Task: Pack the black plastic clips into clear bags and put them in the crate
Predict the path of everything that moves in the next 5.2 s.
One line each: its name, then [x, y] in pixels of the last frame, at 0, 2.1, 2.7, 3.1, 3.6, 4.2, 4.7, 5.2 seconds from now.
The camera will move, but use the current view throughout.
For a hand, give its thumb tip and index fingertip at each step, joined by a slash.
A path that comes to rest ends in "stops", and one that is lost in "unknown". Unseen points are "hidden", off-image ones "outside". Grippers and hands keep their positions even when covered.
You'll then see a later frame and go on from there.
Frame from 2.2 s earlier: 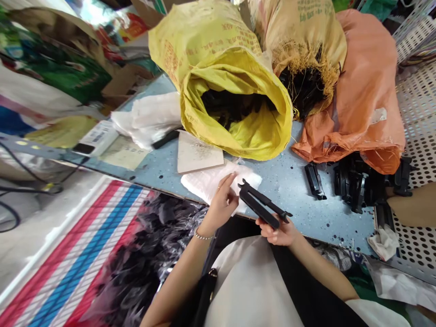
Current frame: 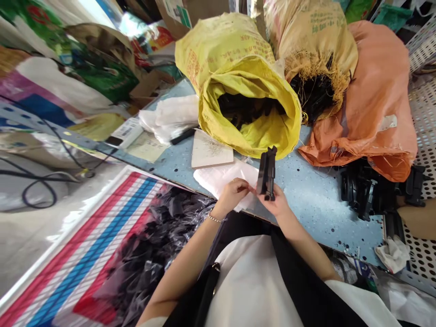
black plastic clip: [267, 174] [173, 225] hidden hidden hidden hidden hidden hidden
black plastic clip: hidden hidden hidden [304, 129] [310, 158] [308, 177] [302, 168] [302, 175]
clear plastic bag: [248, 183] [175, 224] hidden hidden hidden hidden hidden hidden
left hand: [247, 188]/[249, 190] [178, 223]/[179, 221] unknown
right hand: [269, 182]/[267, 187] [258, 210]/[258, 205] [273, 197]/[269, 197] [302, 162]/[296, 156] [295, 185]/[296, 170] [302, 165]/[297, 170] [296, 180]/[292, 183] [291, 192]/[297, 195]

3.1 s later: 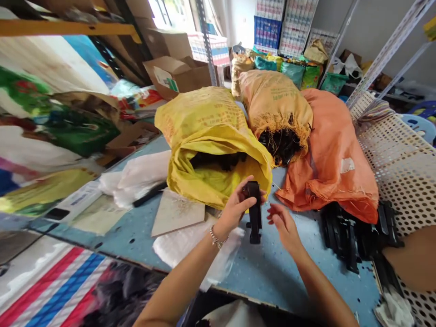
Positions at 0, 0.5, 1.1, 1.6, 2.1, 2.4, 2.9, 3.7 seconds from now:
black plastic clip: [254, 211] [272, 256] [259, 326] [255, 286] [261, 254] [277, 259] stops
black plastic clip: hidden hidden hidden hidden hidden hidden [210, 176] [258, 252]
left hand: [255, 198]/[252, 177] [269, 224]/[266, 214] [262, 240]/[267, 238] [263, 233]/[265, 228] [251, 200]/[249, 188] [214, 159]/[217, 154] [218, 178]/[212, 165] [247, 231]/[269, 221]
right hand: [272, 220]/[268, 210] [268, 251]/[267, 230] [271, 226]/[271, 227] [267, 246]/[267, 244] [269, 253]/[277, 253] [282, 253]/[280, 251] [268, 235]/[265, 225] [256, 255]/[252, 277]

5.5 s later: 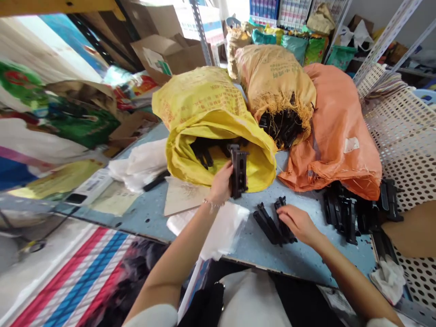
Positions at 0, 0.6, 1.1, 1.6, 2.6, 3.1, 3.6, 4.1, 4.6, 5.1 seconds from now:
black plastic clip: [237, 171] [254, 219] [259, 225] [272, 223] stops
black plastic clip: hidden hidden hidden hidden [251, 210] [258, 232] stops
black plastic clip: hidden hidden hidden hidden hidden hidden [231, 158] [252, 216] [254, 250] [246, 241]
left hand: [238, 168]/[245, 167] [260, 204]/[261, 203] [251, 217]/[249, 207] [226, 153]/[219, 145] [254, 213]/[252, 197] [256, 194]/[256, 197] [231, 163]/[231, 159] [259, 234]/[253, 207] [259, 246]/[261, 247] [245, 231]/[254, 232]
right hand: [279, 216]/[276, 215] [261, 225]/[264, 220] [267, 234]/[268, 213] [287, 224]/[284, 215] [255, 231]/[261, 230] [269, 228]/[265, 216] [277, 219]/[272, 211] [254, 224]/[259, 205] [266, 234]/[264, 228] [246, 266]/[252, 262]

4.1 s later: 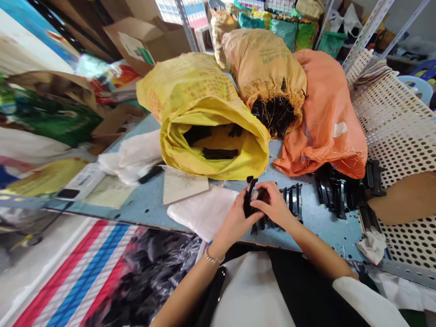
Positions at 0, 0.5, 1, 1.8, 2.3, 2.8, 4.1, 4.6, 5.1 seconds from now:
black plastic clip: [250, 197] [254, 226] [245, 220] [234, 271] [245, 252] [246, 199] [233, 223] [223, 221] hidden
left hand: [257, 212]/[250, 190] [257, 222]/[260, 224] [244, 210]/[253, 213] [250, 268]/[256, 264] [236, 234]/[238, 242] [227, 216]/[221, 222] [218, 239]/[226, 215] [227, 261]/[237, 240] [129, 296]/[122, 306]
right hand: [252, 202]/[255, 187] [264, 211]/[262, 208] [247, 240]/[252, 237] [256, 254]/[241, 248] [261, 257]/[254, 240] [250, 213]/[244, 212] [243, 222]/[231, 242] [228, 250]/[226, 244] [256, 223]/[265, 220]

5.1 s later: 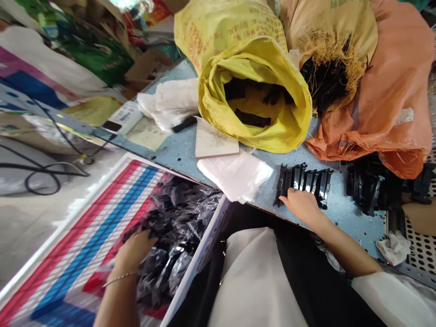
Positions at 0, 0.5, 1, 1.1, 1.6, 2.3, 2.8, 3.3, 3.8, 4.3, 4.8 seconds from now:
black plastic clip: [298, 178] [298, 178] [298, 178] [298, 178] [298, 178] [285, 188] [270, 175] [271, 200] [261, 184] [136, 244] hidden
black plastic clip: [283, 184] [281, 186] [278, 195] [271, 194] [261, 186] hidden hidden hidden hidden hidden hidden
clear plastic bag: hidden hidden hidden hidden hidden hidden [252, 180] [258, 176] [261, 179] [138, 242] hidden
clear plastic bag: hidden hidden hidden hidden hidden hidden hidden hidden [283, 183] [280, 188] [263, 190]
left hand: [162, 225]/[156, 230] [253, 180]/[253, 184] [246, 179]/[250, 177] [246, 179]/[250, 175] [265, 212]/[279, 198] [226, 196]/[228, 194] [255, 181]/[251, 183] [249, 183]/[259, 172] [269, 212]/[280, 199] [154, 238]/[150, 241] [266, 203]/[260, 188]
right hand: [281, 196]/[289, 196] [284, 197]/[285, 199] [282, 203]/[278, 205] [279, 203]/[276, 206] [265, 198]/[263, 204] [294, 177]/[284, 176] [272, 184]/[266, 187] [277, 207]/[272, 214] [267, 196]/[266, 197] [271, 194]/[269, 195] [265, 174]/[261, 177]

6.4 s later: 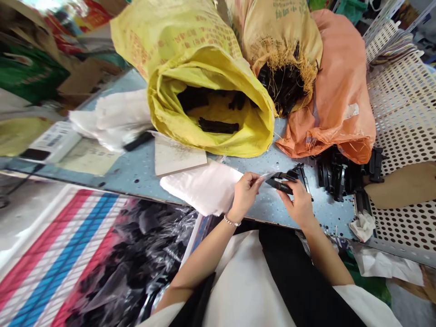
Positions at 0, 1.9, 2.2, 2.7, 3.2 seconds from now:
black plastic clip: [301, 176] [301, 176] [301, 176] [301, 176] [271, 187]
black plastic clip: [281, 183] [242, 192] [102, 263] hidden hidden
clear plastic bag: [267, 179] [238, 190] [91, 267] hidden hidden
left hand: [263, 178]/[262, 181] [224, 211]/[230, 212] [95, 255]/[94, 262] unknown
right hand: [279, 193]/[279, 184] [258, 211]/[247, 213] [290, 183]/[288, 181] [313, 179]/[304, 171] [282, 187]/[280, 187]

